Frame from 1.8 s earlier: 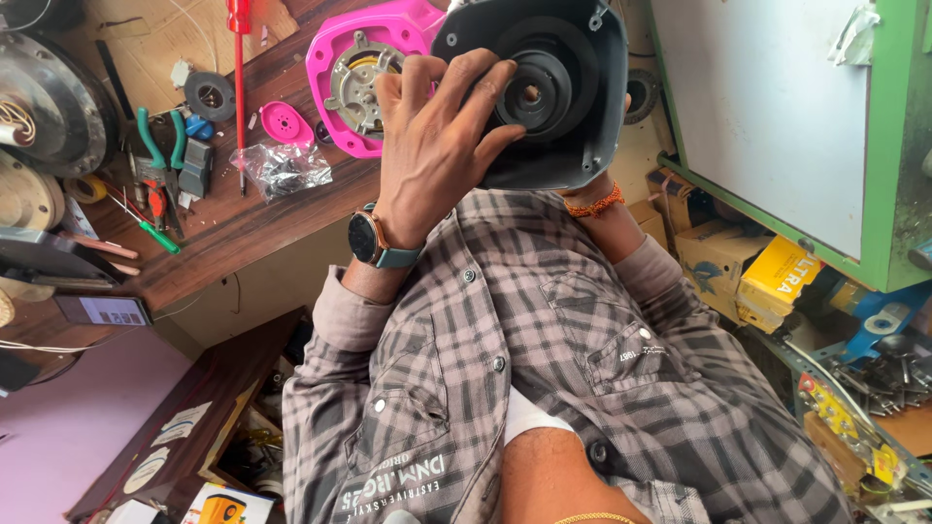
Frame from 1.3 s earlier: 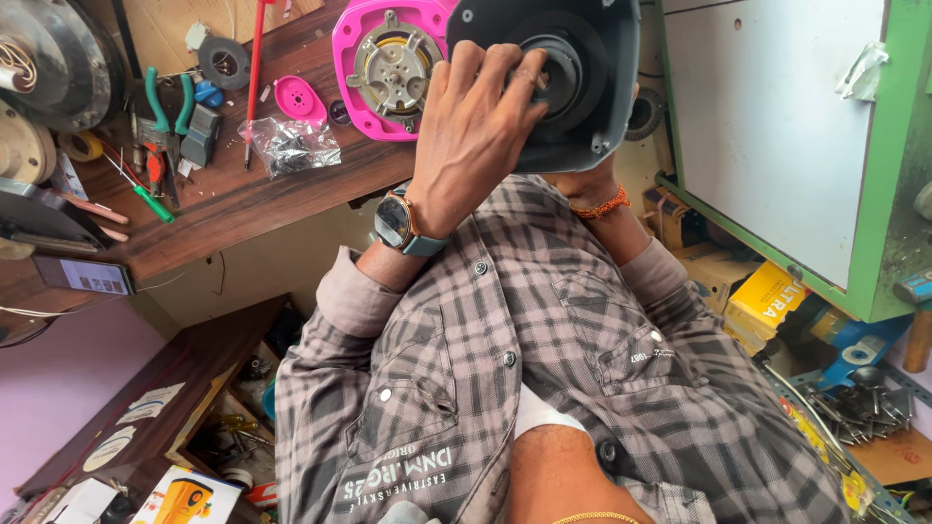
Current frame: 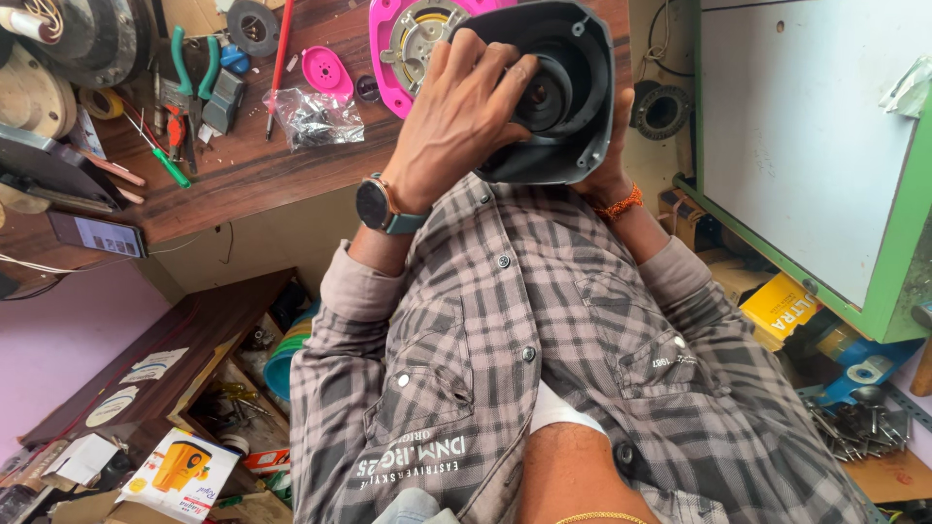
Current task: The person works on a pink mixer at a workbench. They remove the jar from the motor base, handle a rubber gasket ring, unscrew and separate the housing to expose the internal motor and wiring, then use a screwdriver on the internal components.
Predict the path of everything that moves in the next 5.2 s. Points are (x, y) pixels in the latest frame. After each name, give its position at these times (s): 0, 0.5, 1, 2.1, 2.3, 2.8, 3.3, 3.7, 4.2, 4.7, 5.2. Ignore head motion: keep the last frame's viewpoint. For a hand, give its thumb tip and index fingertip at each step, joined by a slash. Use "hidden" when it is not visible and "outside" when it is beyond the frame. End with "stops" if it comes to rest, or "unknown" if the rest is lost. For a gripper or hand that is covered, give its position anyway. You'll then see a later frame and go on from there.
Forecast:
dark grey plastic housing cover: (533, 93) (519, 102) (567, 87) (701, 58) (713, 48) (674, 47) (636, 60) (593, 75) stops
dark rubber gasket ring: (536, 92) (523, 100) (429, 67) (444, 59) (465, 57) (465, 59) (452, 62) (453, 66) (475, 71) (475, 85) (477, 77)
left hand: (523, 137)/(530, 52) (513, 145)/(507, 66) (453, 104)/(412, 45) (423, 75)/(410, 42) (441, 72)/(424, 74) (488, 76)/(447, 31) (477, 85)/(444, 32) (431, 79)/(411, 50) (447, 73)/(436, 80) (444, 87)/(438, 92) (461, 100)/(434, 82)
right hand: (631, 92)/(550, 77) (622, 93)/(535, 89) (674, 95)/(597, 73) (770, 101)/(707, 40) (787, 96)/(722, 28) (749, 79)/(722, 40) (606, 95)/(678, 23) (554, 86)/(569, 47) (505, 58)/(526, 57) (502, 75)/(530, 79) (506, 80)/(511, 59)

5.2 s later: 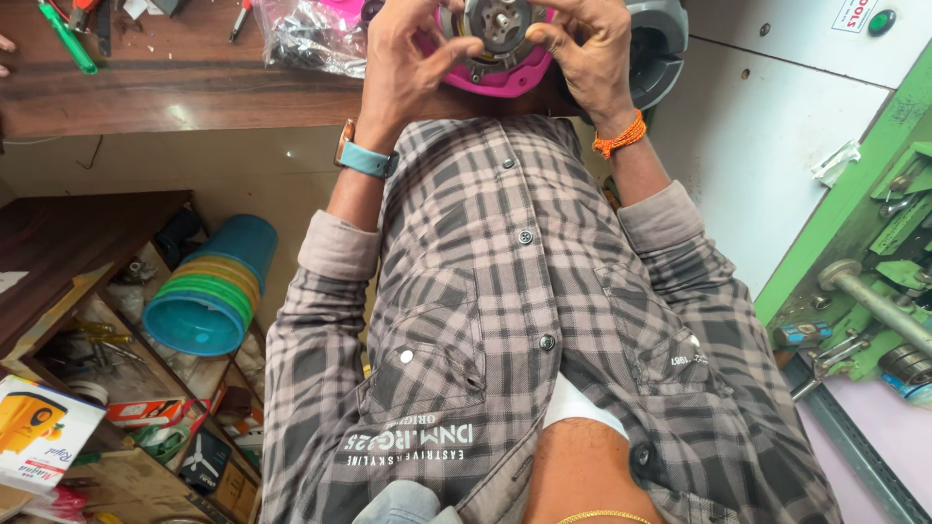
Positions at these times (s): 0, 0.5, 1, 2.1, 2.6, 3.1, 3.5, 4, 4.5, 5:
dark rubber gasket ring: (499, 20) (504, 27) (507, 27) (505, 50) (510, 29) (498, 30) (499, 30) (509, 20) (521, 8) (534, 9)
left hand: (478, 42)/(451, 11) (486, 49)/outside (475, 32)/outside (483, 75)/(479, 28) (489, 39)/(465, 26) (480, 45)/(459, 15) (493, 39)/(459, 31) (483, 35)/(458, 43) (383, 68)/(352, 3) (363, 109)/(323, 34)
right hand: (529, 34)/(536, 11) (524, 42)/(534, 5) (527, 50)/outside (499, 92)/(519, 20) (541, 24)/(555, 25) (547, 32)/(528, 29) (538, 32)/(528, 41) unknown

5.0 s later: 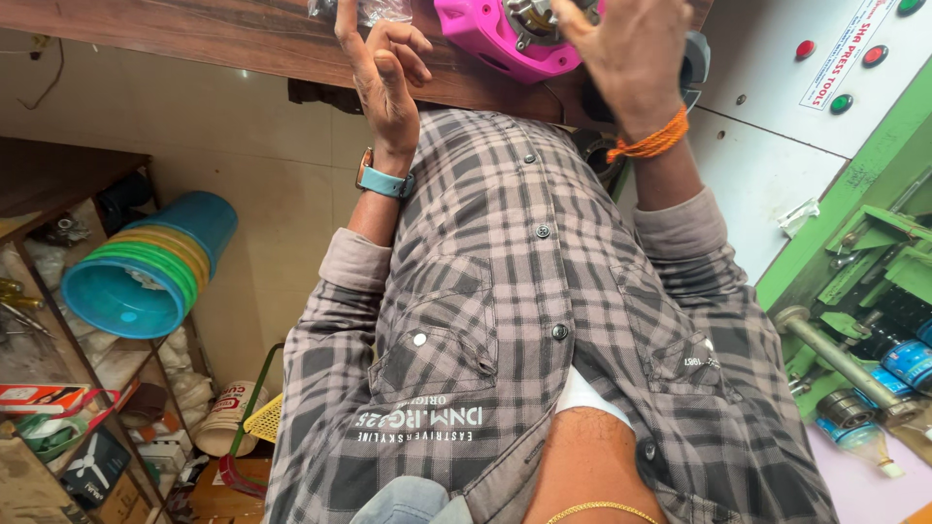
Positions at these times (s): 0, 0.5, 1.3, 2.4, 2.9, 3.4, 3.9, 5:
dark rubber gasket ring: (561, 7) (629, 21) (565, 7) hidden (526, 5) (520, 56) (561, 48) (565, 31)
left hand: (381, 66)/outside (507, 50)/(511, 34) (495, 26)/(506, 25) unknown
right hand: (560, 9)/outside (673, 30)/outside (548, 37)/outside (611, 54)/(610, 39) (635, 77)/(627, 67) (554, 125)/(588, 46) (527, 82)/(586, 8) (539, 57)/(588, 1)

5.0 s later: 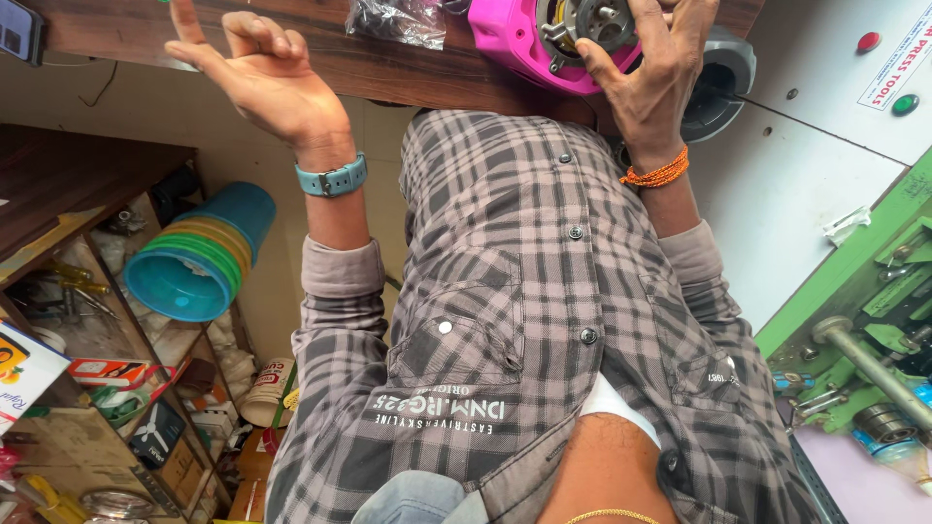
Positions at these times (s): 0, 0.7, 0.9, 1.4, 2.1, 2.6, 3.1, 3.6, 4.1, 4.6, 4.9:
dark rubber gasket ring: (606, 22) (605, 19) (606, 12) (602, 15) (581, 34) (577, 35) (563, 60) (555, 66) (548, 67) (547, 58) (555, 57)
left hand: (175, 63)/outside (194, 63)/outside (203, 61)/outside (520, 12)/(509, 1) (558, 34)/(538, 26) (552, 47)/(579, 0) (541, 74)/(569, 28) (570, 95)/(573, 26) (563, 89)/(580, 26) (537, 76)/outside (522, 62)/(536, 32)
right hand: (577, 50)/outside (575, 57)/outside (611, 43)/outside (612, 42)/outside (609, 44)/(612, 44) (614, 40)/(612, 52) (596, 43)/(592, 55) (584, 51)/(580, 63) (579, 50)/(571, 62) (575, 45)/(578, 59) (589, 48)/(584, 42)

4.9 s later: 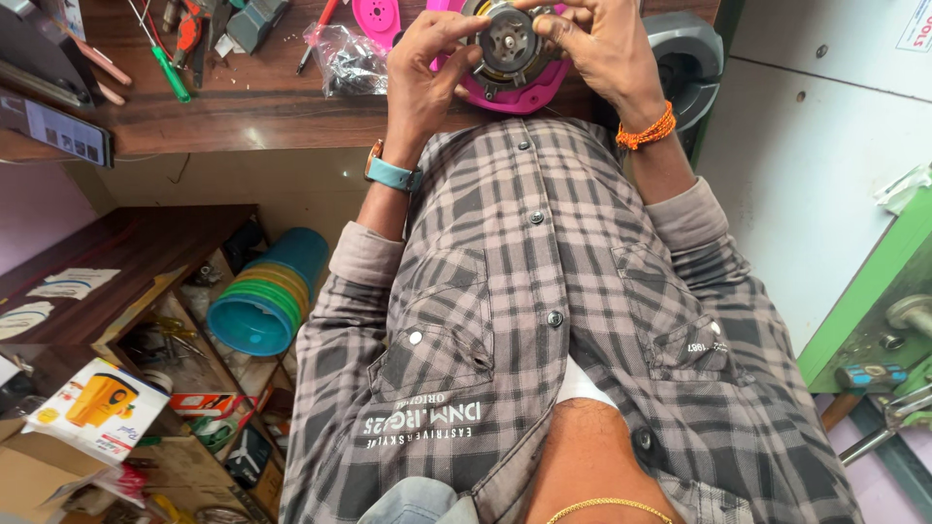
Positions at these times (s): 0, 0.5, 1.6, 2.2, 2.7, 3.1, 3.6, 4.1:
dark grey plastic housing cover: (670, 67) (670, 67) (670, 67) (670, 67) (670, 67) (670, 67) (670, 67) (647, 86)
dark rubber gasket ring: (508, 41) (517, 35) (521, 53) (527, 36) (531, 49) (528, 51) (520, 52) (506, 58)
left hand: (480, 55)/(483, 21) (490, 46)/(494, 15) (510, 66)/(486, 47) (522, 53)/(483, 20) (528, 65)/(491, 46) (520, 73)/(499, 20) (513, 75)/(507, 20) (500, 77)/(490, 29)
right hand: (539, 23)/(535, 19) (541, 18)/(538, 4) (544, 66)/(555, 64) (548, 41)/(573, 46) (564, 32)/(569, 47) (558, 36)/(577, 51) (642, 71)/(654, 41) (597, 119)/(666, 49)

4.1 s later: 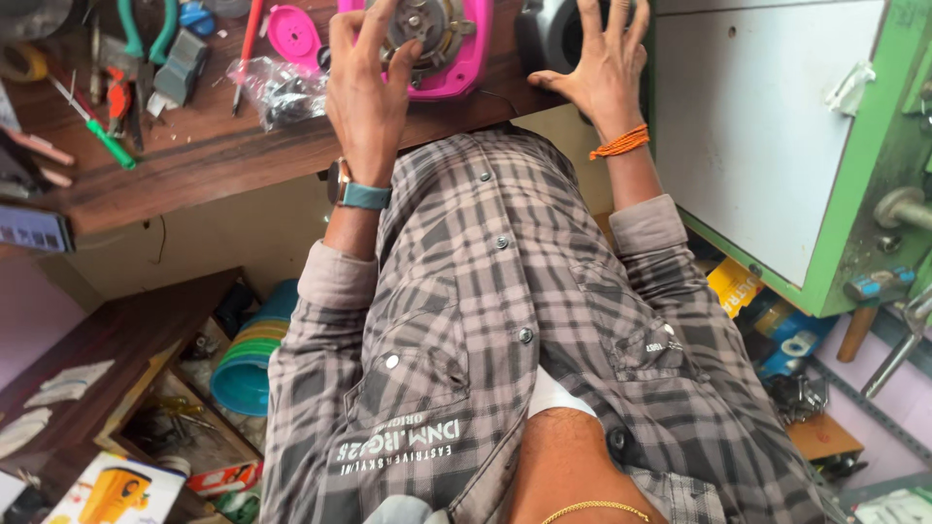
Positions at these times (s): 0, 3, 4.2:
dark grey plastic housing cover: (575, 32) (412, 76) (435, 33)
pink mixer motor base: (422, 38) (410, 107) hidden
left hand: (415, 46)/outside (313, 143)/(358, 131) (412, 0)/(387, 3)
right hand: (538, 82)/outside (520, 67)/outside (470, 116)/outside

